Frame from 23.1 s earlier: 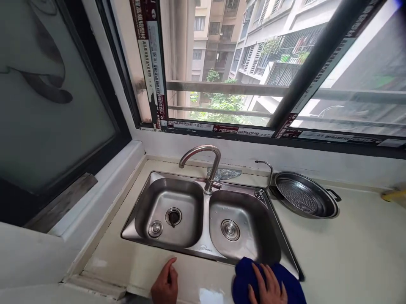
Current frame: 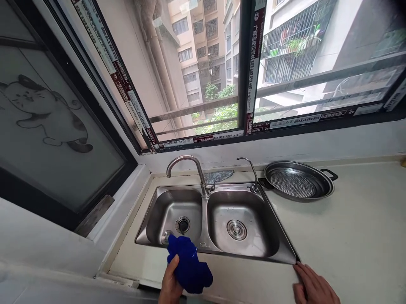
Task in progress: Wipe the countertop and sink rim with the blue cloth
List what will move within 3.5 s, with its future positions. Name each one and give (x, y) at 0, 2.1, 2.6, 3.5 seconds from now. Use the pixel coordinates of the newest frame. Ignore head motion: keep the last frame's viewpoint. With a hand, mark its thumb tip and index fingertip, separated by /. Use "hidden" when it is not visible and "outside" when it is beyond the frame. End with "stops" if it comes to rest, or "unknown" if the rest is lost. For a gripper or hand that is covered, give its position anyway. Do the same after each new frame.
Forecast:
blue cloth: (190, 264) (132, 249) (133, 252) (272, 273)
left hand: (179, 254)/(180, 252) (134, 236)/(131, 239) (138, 241)/(134, 244) (296, 281)/(281, 254)

